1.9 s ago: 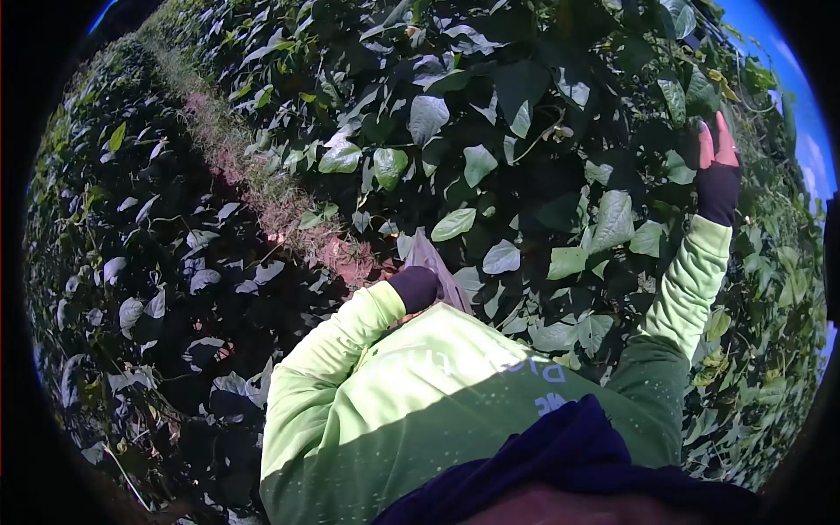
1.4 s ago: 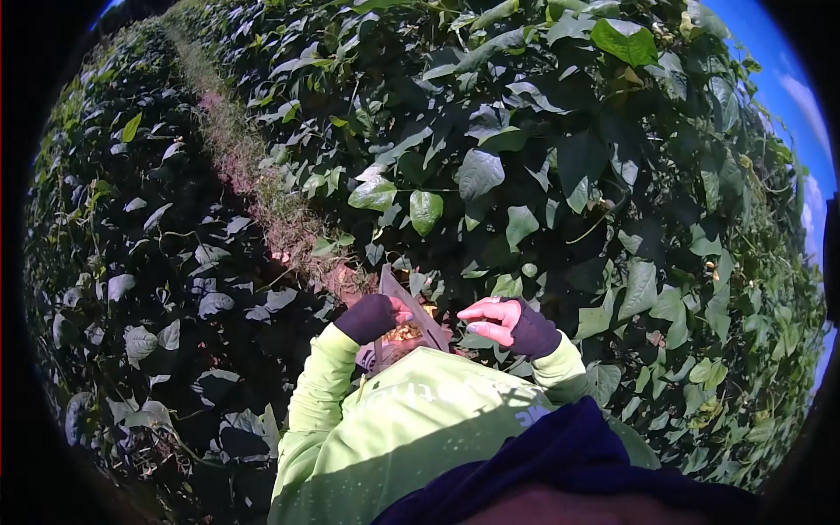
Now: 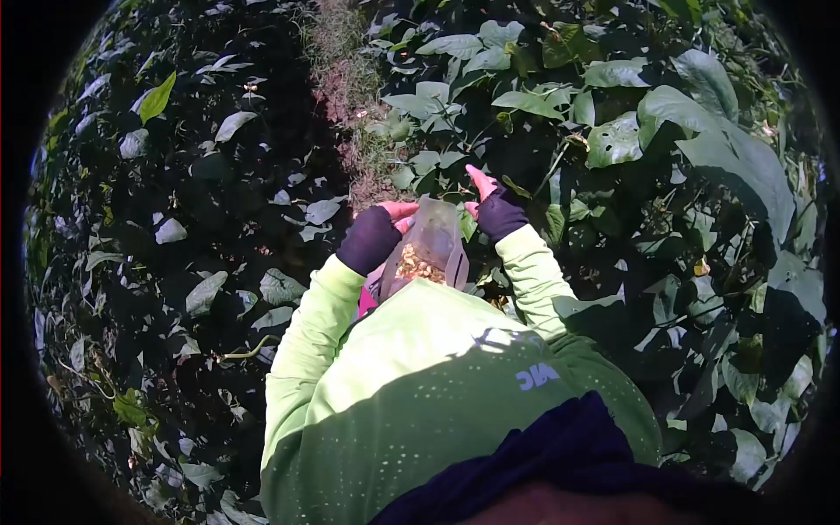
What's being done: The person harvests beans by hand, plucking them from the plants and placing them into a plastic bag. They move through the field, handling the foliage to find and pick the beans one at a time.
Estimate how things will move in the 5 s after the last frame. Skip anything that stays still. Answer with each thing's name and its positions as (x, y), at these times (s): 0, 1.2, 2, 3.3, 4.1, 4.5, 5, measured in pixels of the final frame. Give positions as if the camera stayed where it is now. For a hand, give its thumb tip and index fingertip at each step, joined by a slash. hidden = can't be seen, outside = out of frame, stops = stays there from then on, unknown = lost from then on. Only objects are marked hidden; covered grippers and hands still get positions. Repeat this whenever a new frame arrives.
clear plastic bag of beans: (428, 252) (389, 137) (388, 129) (312, 65) outside outside outside
left hand: (412, 223)/(417, 211) (376, 135)/(383, 133) (373, 114)/(380, 113) (288, 48)/(293, 48) outside outside outside
right hand: (471, 197)/(469, 166) (541, 48)/(579, 36) (422, 38)/(427, 28) (354, 13)/(354, 13) outside outside outside

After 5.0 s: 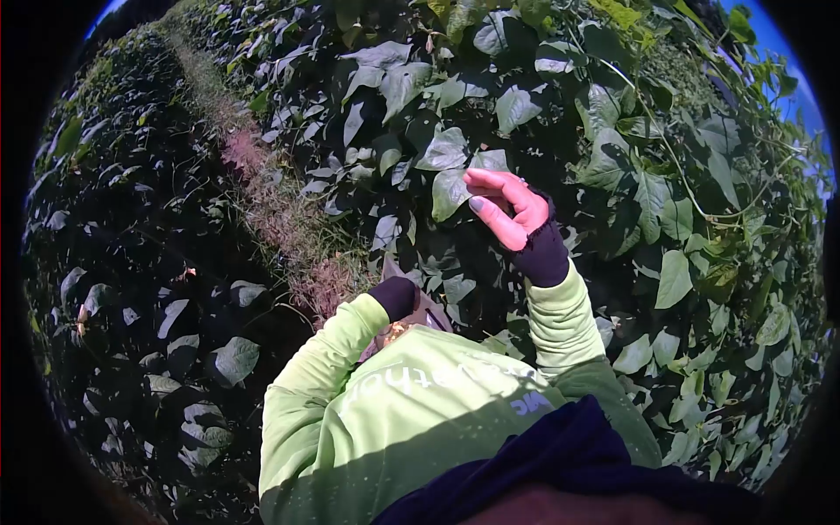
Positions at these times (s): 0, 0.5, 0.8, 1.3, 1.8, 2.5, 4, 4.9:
clear plastic bag of beans: (412, 307) (327, 261) (295, 252) (271, 234) (230, 209) (305, 212) stops
left hand: (417, 294)/(407, 302) (337, 275)/(340, 270) (289, 244)/(295, 239) (259, 225)/(266, 222) (215, 189)/(220, 186) (220, 93)/(224, 85) (227, 58)/(230, 54) (215, 71)/(218, 67)
right hand: (478, 204)/(472, 175) (430, 43)/(439, 40) (310, 132)/(319, 122) (282, 249)/(279, 247) outside outside (243, 67)/(240, 59) (232, 67)/(230, 62)

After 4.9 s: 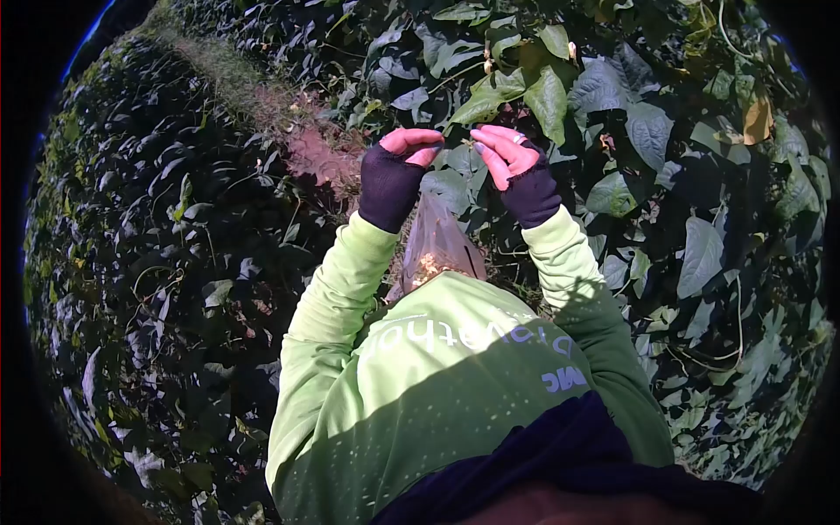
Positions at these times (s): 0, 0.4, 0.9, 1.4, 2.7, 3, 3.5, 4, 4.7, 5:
clear plastic bag of beans: (437, 249) (437, 249) (391, 248) (345, 220) (345, 220) (345, 220) (345, 220) (243, 98) (229, 26) (229, 26)
left hand: (433, 151)/(435, 136) (425, 213)/(427, 205) (377, 216)/(380, 208) (330, 192)/(333, 184) (228, 119)/(231, 118) (222, 105)/(225, 103) (216, 96)/(220, 94) (205, 100)/(208, 98) (195, 74)/(198, 73) (203, 39)/(206, 36)
right hand: (485, 146)/(478, 133) (497, 162)/(488, 147) (475, 135)/(471, 131) (337, 153)/(321, 145) (323, 46)/(325, 47) (317, 41)/(322, 42) (254, 61)/(250, 59) (229, 71)/(227, 69) outside outside

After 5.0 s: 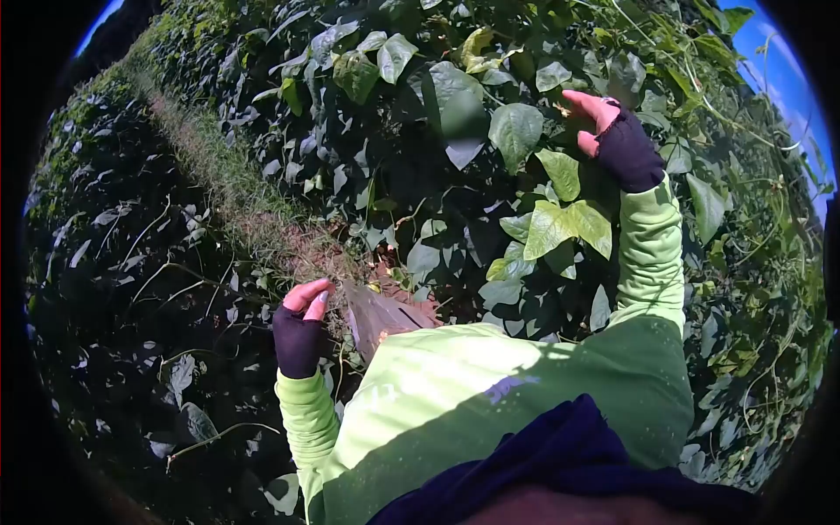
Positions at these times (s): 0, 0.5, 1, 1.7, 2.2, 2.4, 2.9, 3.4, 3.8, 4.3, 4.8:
clear plastic bag of beans: (383, 319) (383, 319) (383, 319) (353, 243) (325, 212) (325, 212) (325, 212) (325, 212) (364, 232) (321, 178) (321, 178)
left hand: (323, 298)/(324, 284) (415, 50)/(430, 31) outside outside outside outside outside outside (355, 239)/(358, 241) (413, 44)/(430, 28) (441, 44)/(446, 42)
right hand: (589, 132)/(570, 93) (623, 127)/(609, 102) (622, 133)/(616, 110) (361, 247)/(355, 240) (422, 63)/(416, 51) (493, 22)/(489, 10) (529, 38)/(526, 27) (471, 51)/(468, 46) (461, 51)/(463, 46) (436, 90)/(435, 76) (459, 146)/(461, 135)

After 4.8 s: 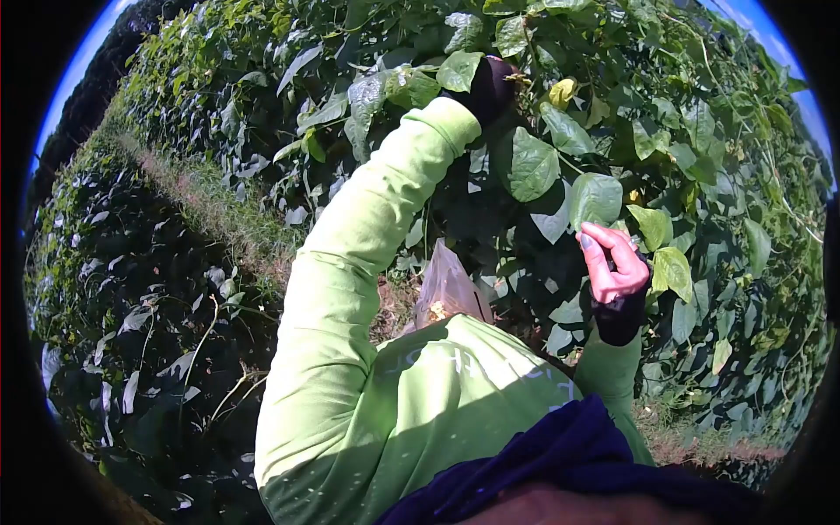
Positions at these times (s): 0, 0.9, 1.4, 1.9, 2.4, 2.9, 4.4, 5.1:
clear plastic bag of beans: (448, 289) (384, 299) (308, 298) (257, 250) (215, 192) (192, 171) (221, 173) (208, 161)
left hand: (511, 87)/(514, 84) (385, 315)/(383, 314) (310, 313)/(310, 310) (228, 248)/(233, 249) (180, 218)/(183, 217) (179, 106)/(178, 97) (184, 99)/(182, 97) (192, 74)/(191, 72)
right hand: (588, 239)/(589, 227) (432, 253)/(427, 242) (331, 257)/(325, 251) (245, 198)/(243, 196) (219, 168)/(217, 168) (193, 129)/(197, 112) (207, 157)/(211, 158) (197, 158)/(198, 157)

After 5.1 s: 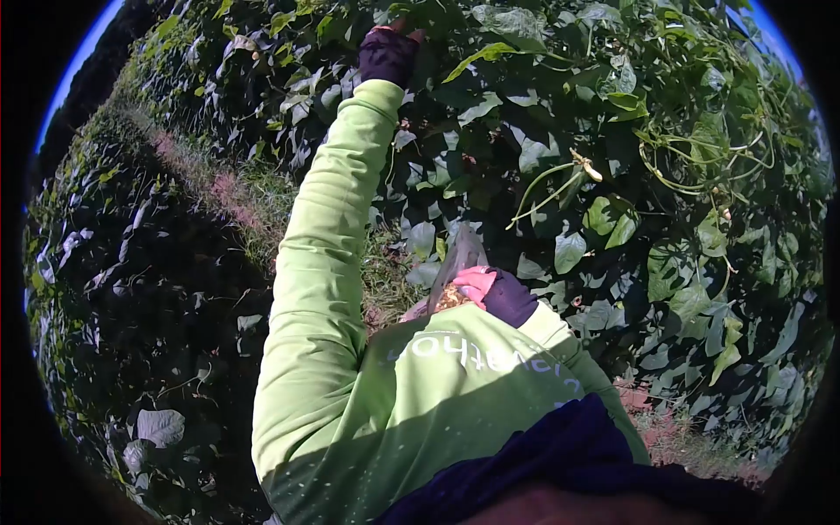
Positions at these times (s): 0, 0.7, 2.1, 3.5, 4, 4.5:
clear plastic bag of beans: (454, 273) (413, 244) (349, 265) (368, 271) (353, 245) (284, 250)
left hand: (418, 31)/(401, 23) (386, 13)/(384, 13) (319, 266)/(324, 259) (319, 252)/(325, 250) (303, 238)/(309, 235) (237, 252)/(241, 251)
right hand: (467, 290)/(458, 280) (410, 258)/(408, 248) (354, 93)/(357, 88) (360, 189)/(364, 187) (364, 238)/(362, 223) (293, 219)/(292, 216)

